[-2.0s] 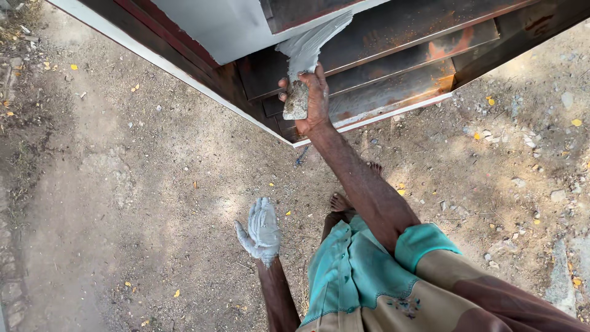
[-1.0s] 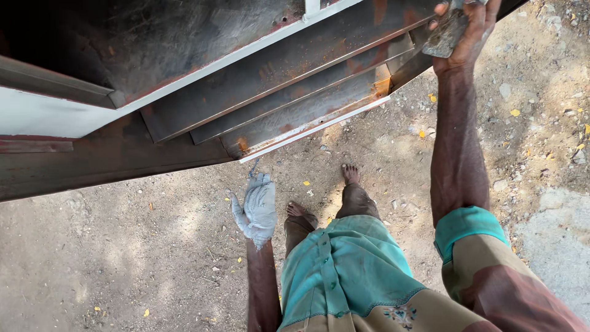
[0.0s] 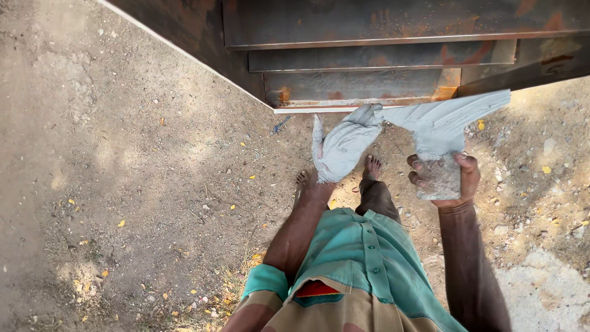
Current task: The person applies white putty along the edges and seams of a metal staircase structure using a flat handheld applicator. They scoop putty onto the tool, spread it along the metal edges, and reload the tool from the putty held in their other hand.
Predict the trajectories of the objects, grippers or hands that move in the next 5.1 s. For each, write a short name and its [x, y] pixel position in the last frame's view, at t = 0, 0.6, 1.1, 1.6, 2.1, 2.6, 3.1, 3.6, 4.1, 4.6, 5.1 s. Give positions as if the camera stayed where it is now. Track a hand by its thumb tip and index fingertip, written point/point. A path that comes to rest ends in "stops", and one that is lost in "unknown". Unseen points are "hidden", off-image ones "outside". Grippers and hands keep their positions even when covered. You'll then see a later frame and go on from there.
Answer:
flat T-shaped putty scraper: [439, 138] [380, 122] [409, 57] [451, 43] [471, 134] [464, 149] [486, 101] [474, 48] outside [507, 143] [332, 50]
left hand: [310, 114]/[362, 106] [240, 125]/[276, 95] [273, 159]/[303, 145] [297, 144]/[328, 128] [372, 89]/[432, 80] [376, 103]/[428, 98] [338, 106]/[376, 95] [335, 138]/[362, 135] [387, 108]/[422, 104] [371, 83]/[432, 73] [235, 141]/[267, 127]
right hand: [461, 157]/[435, 137] [379, 152]/[383, 116] [416, 92]/[421, 50] [450, 85]/[462, 41] [486, 160]/[462, 136] [445, 180]/[449, 150] [471, 140]/[494, 99] [474, 93]/[495, 54] [575, 110]/outside [504, 162]/[496, 146] [317, 83]/[341, 40]

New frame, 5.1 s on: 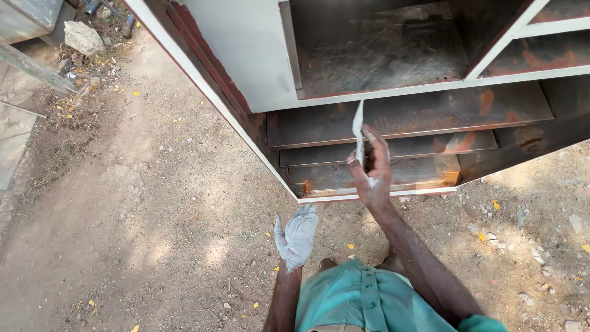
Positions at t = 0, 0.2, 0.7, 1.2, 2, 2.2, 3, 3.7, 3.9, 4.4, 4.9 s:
flat T-shaped putty scraper: [360, 136] [298, 91] [286, 32] [398, 20] [463, 165] [483, 186] [471, 149] [550, 59] [509, 154] [507, 108] [538, 20]
left hand: [276, 217]/[302, 205] [243, 232]/[268, 217] [224, 246]/[251, 226] [229, 240]/[257, 221] [349, 130]/[401, 119] [357, 133]/[415, 121] [342, 147]/[380, 128] [348, 168]/[380, 153] [365, 158]/[407, 145] [339, 150]/[381, 139] [316, 181]/[347, 168]
right hand: [350, 159]/[365, 130] [287, 123]/[307, 91] [260, 61]/[290, 31] [378, 35]/[406, 12] [488, 184]/[459, 166] [501, 208]/[476, 183] [475, 191]/[475, 149] [584, 106]/[559, 61] [516, 187]/[490, 152] [501, 154]/[521, 113] [525, 77]/[556, 23]

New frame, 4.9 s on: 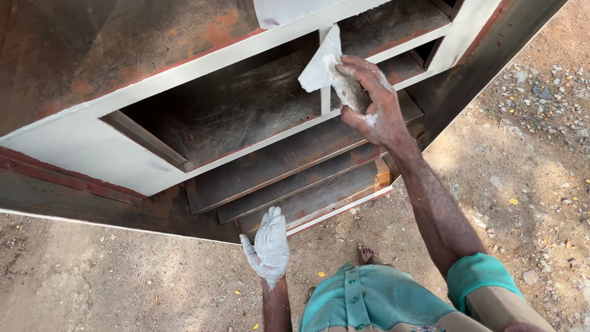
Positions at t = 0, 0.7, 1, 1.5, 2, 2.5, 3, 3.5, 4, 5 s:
flat T-shaped putty scraper: [332, 69] [365, 36] [425, 22] [482, 44] [453, 148] [494, 13] [436, 66] [402, 189] [365, 206] [383, 180]
left hand: [239, 235]/[267, 211] [226, 244]/[251, 221] [234, 236]/[261, 215] [294, 169]/[324, 151] [317, 147]/[358, 129] [298, 190]/[330, 176] [303, 153]/[332, 143] [314, 136]/[357, 124] [319, 144]/[364, 142] [309, 146]/[346, 148]
right hand: [348, 110]/[342, 70] [352, 54]/[371, 31] [419, 24]/[435, 6] [493, 59]/[475, 52] [469, 155]/[450, 148] [498, 4]/outside [438, 81]/[433, 55] [399, 220]/[402, 183] [384, 206]/[361, 197] [381, 215]/[385, 176]

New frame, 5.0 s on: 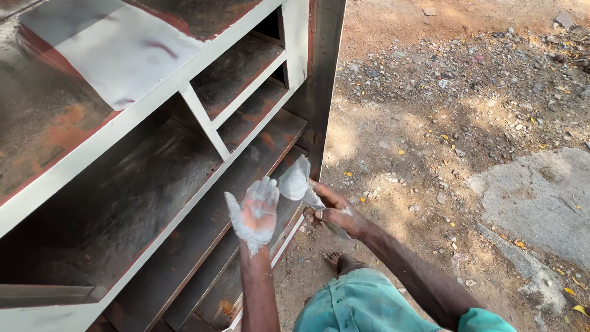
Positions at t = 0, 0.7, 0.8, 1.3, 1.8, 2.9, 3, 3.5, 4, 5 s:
flat T-shaped putty scraper: [304, 187] [313, 201] [311, 218] [337, 130] [321, 52] [294, 43] [287, 37] [281, 62] [324, 171] [316, 70]
left hand: [227, 193]/[261, 178] [263, 178]/[284, 176] [276, 167]/[289, 180] [259, 193]/[279, 190] [263, 219]/[282, 210] [256, 223]/[275, 214] [256, 220]/[276, 212] [235, 154]/[260, 142] [249, 153]/[274, 132] [263, 226]/[280, 220]
right hand: [319, 217]/[304, 183] [332, 220]/[318, 189] [328, 232]/[307, 208] [354, 130]/[341, 131] [319, 38]/[313, 34] [294, 23]/[294, 20] [285, 21]/[289, 12] [284, 86]/[283, 56] [339, 199]/[322, 170] [315, 66]/[310, 57]

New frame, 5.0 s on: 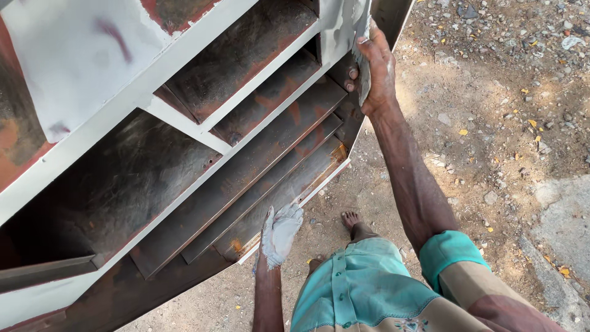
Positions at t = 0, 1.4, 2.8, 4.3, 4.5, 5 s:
flat T-shaped putty scraper: [363, 46] [328, 90] [356, 83] [327, 203] [341, 199] [355, 89]
left hand: [269, 208]/[290, 203] [264, 168]/[280, 153] [271, 230]/[288, 224] [282, 138]/[328, 141] [262, 136]/[301, 134] [270, 230]/[288, 224]
right hand: [363, 41]/[361, 22] [330, 112]/[329, 80] [360, 57]/[358, 55] [340, 224]/[326, 188] [353, 212]/[338, 186] [355, 92]/[356, 74]

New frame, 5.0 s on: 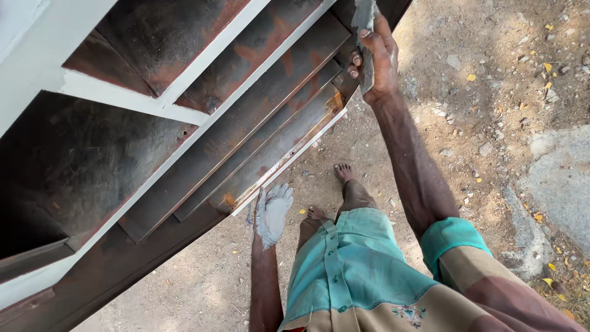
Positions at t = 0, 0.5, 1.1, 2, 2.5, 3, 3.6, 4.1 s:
flat T-shaped putty scraper: [365, 32] [340, 35] [364, 11] [293, 163] [308, 169] outside outside [387, 43]
left hand: [262, 192]/[280, 184] [260, 205]/[278, 196] [261, 180]/[280, 172] [246, 145]/[272, 118] [233, 118]/[288, 95] [254, 145]/[280, 133] [260, 169]/[280, 159] [239, 108]/[273, 81]
right hand: [365, 36]/[368, 10] [343, 16]/outside [363, 13]/outside [325, 201]/[301, 166] [331, 187]/[318, 153] outside outside [427, 69]/[380, 39]

